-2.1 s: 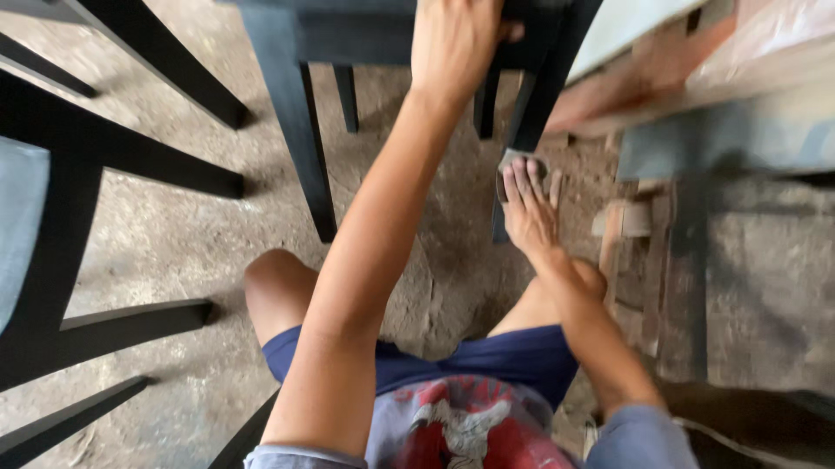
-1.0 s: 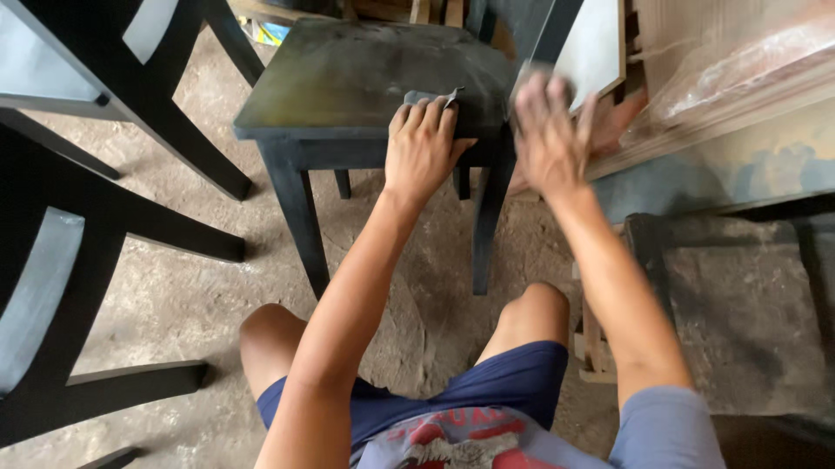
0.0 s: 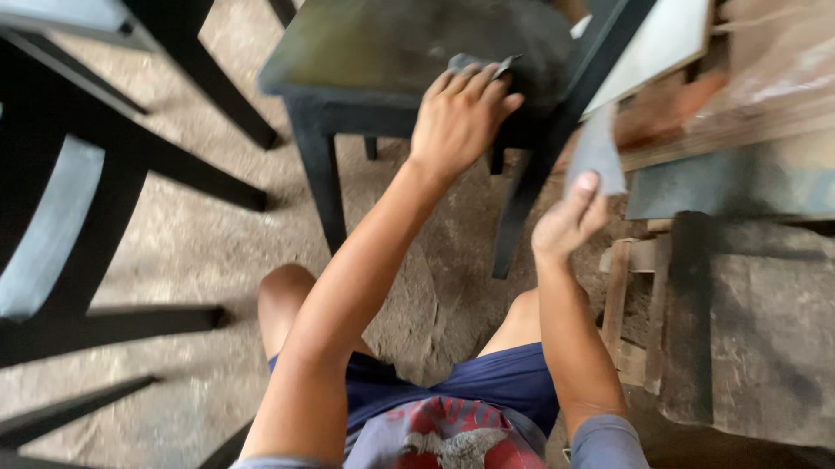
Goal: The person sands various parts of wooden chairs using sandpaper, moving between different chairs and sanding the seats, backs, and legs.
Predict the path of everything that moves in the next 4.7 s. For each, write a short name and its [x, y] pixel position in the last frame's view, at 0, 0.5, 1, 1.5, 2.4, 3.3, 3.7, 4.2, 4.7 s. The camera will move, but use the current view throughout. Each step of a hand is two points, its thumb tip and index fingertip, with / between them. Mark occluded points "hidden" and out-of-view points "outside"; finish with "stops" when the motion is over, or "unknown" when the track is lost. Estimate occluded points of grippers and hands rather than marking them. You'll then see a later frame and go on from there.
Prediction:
black slat-back wooden chair: [444, 65] [454, 51] [459, 59] [468, 63] [545, 92] outside outside outside outside
gray sandpaper sheet: [598, 156] [545, 129] [308, 126] [579, 242] outside outside outside hidden hidden
yellow-backed sandpaper piece: [480, 65] [487, 59] [484, 63] [482, 82] [505, 163] outside hidden outside hidden
left hand: [515, 100]/[499, 82] [520, 98]/[507, 77] [521, 99]/[502, 82] [501, 142]/[498, 96] [508, 226]/[508, 191] outside/[816, 229] unknown
right hand: [590, 172]/[588, 153] [512, 156]/[532, 124] [316, 155]/[289, 127] [576, 254]/[575, 246] outside outside outside unknown

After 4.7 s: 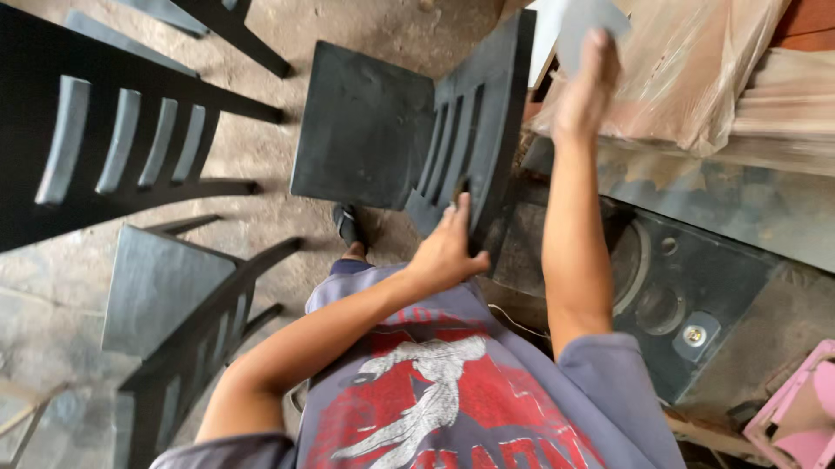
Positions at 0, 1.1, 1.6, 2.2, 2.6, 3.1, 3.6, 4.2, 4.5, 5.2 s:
black slat-back wooden chair: [424, 137] [437, 158] [404, 125] [326, 89] [325, 60] [306, 77] [290, 89] [260, 112] [239, 131] [260, 147]
gray sandpaper sheet: [590, 31] [572, 47] [508, 4] [348, 75] [335, 9] outside [265, 73] [233, 171] [227, 174] [307, 203]
yellow-backed sandpaper piece: [461, 191] [457, 223] [391, 194] [261, 153] [252, 104] [238, 136] [203, 120] [138, 106] [112, 107] hidden
left hand: [484, 257]/[457, 192] [468, 286]/[456, 224] [419, 241]/[396, 200] [304, 179]/[268, 167] [297, 124]/[263, 121] [275, 146]/[249, 144] [235, 127]/[224, 129] [148, 126]/[170, 118] [129, 126]/[144, 113] [135, 214]/[170, 190]
right hand: [599, 39]/[597, 20] [583, 71]/[576, 49] [524, 36]/[529, 16] [337, 90]/[347, 36] [323, 32]/outside [286, 1]/outside unknown

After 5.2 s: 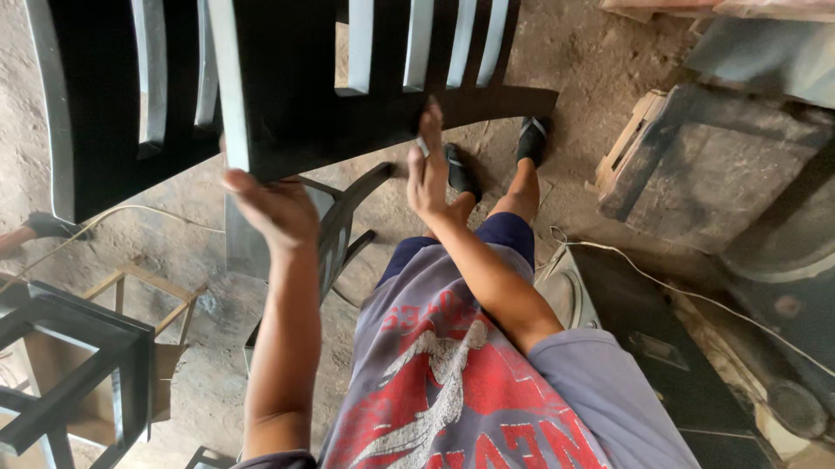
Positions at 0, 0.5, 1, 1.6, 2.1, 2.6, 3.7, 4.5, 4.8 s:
black slat-back wooden chair: [378, 65] [396, 33] [375, 19] [388, 46] [381, 41] [336, 45] [335, 69] [343, 68] [344, 75]
gray sandpaper sheet: [424, 137] [404, 76] [440, 105] [470, 128] [439, 74] hidden [483, 21] [493, 75] [483, 88]
left hand: [235, 179]/[270, 137] [375, 146]/[365, 130] [370, 140]/[358, 133] [367, 155]/[361, 142] [370, 145]/[360, 140] [378, 125]/[367, 122] [433, 113]/[426, 108] [449, 110]/[444, 110] [451, 111]/[447, 112]
right hand: [421, 147]/[432, 111] [394, 115]/[401, 60] outside [462, 149]/[474, 113] [431, 100]/[443, 57] outside [473, 53]/[476, 30] [490, 81]/[500, 61] unknown

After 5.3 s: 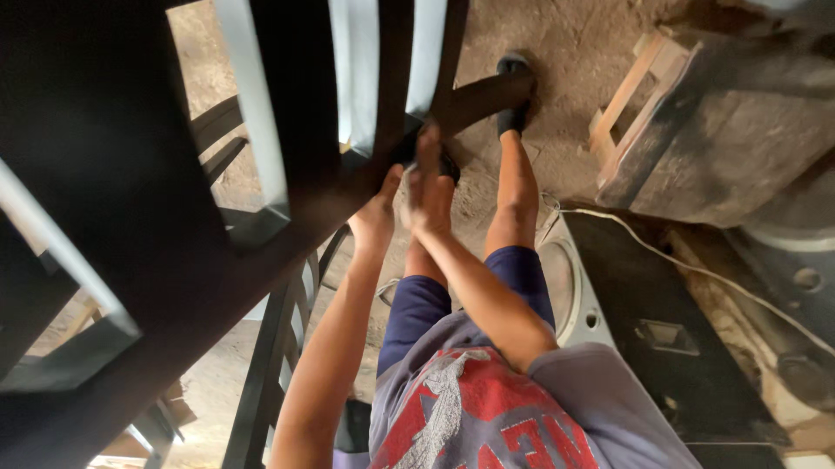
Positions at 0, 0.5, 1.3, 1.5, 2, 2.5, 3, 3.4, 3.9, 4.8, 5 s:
black slat-back wooden chair: [235, 156] [306, 141] [355, 131] [356, 133] [337, 127] [330, 132] [263, 114] [248, 83] [267, 83] [281, 57] [279, 48]
gray sandpaper sheet: [420, 150] [443, 132] [533, 98] [477, 123] [547, 67] [529, 73] [444, 65] outside outside outside outside
left hand: [399, 166]/[391, 160] [414, 145]/[396, 140] [405, 145]/[383, 145] [409, 143]/[379, 144] [397, 139]/[380, 145] [409, 141]/[384, 144] [412, 138]/[379, 136] [400, 139]/[376, 137] [411, 140]/[383, 142] outside outside
right hand: [427, 152]/[442, 115] [456, 133]/[460, 119] [529, 97]/[529, 92] [483, 117]/[492, 103] [543, 77]/[544, 64] [522, 74]/[528, 88] [435, 103]/[444, 66] outside outside outside outside

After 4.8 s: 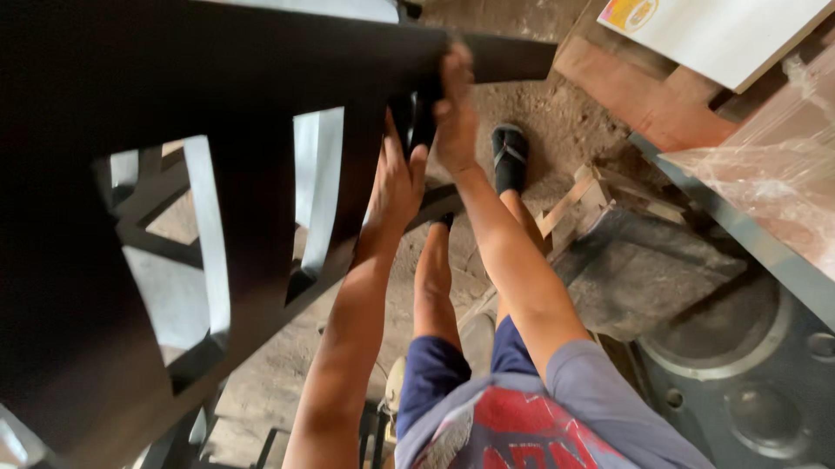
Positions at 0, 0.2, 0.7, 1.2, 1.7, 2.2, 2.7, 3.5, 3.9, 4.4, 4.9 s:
black slat-back wooden chair: [254, 182] [254, 172] [305, 134] [260, 188] [246, 203] [263, 239] outside outside outside outside outside
gray sandpaper sheet: [453, 59] [462, 52] [571, 82] [489, 73] [414, 90] [345, 164] hidden hidden hidden hidden hidden
yellow-backed sandpaper piece: hidden hidden [379, 112] [389, 169] [400, 230] [412, 295] outside outside outside outside outside
left hand: [419, 153]/[383, 118] [426, 128]/[393, 98] [423, 128]/[386, 99] [432, 135]/[402, 110] [436, 183]/[414, 154] [437, 322]/[420, 287] outside outside outside outside outside
right hand: [436, 106]/[441, 63] [462, 88]/[480, 43] [562, 48]/[567, 41] [492, 96]/[492, 77] [405, 127]/[413, 64] [335, 223]/[336, 119] unknown

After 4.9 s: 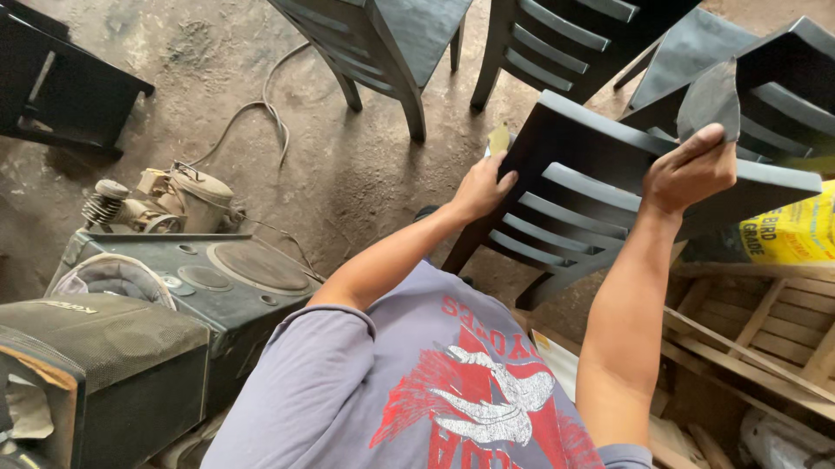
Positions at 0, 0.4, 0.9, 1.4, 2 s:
black slat-back wooden chair: [600, 202] [599, 206] [599, 198] [560, 187] [516, 240]
gray sandpaper sheet: [710, 104] [707, 106] [700, 147] [673, 270] [567, 354]
yellow-backed sandpaper piece: [497, 141] [526, 90] [553, 115] [553, 140] [490, 227]
left hand: [516, 174]/[506, 149] [539, 148]/[529, 107] [543, 168]/[538, 131] [525, 179]/[531, 148] [446, 226]/[469, 216]
right hand: [719, 126]/[701, 137] [714, 134]/[698, 143] [706, 164]/[699, 163] [676, 278]/[695, 281] [551, 373]/[557, 376]

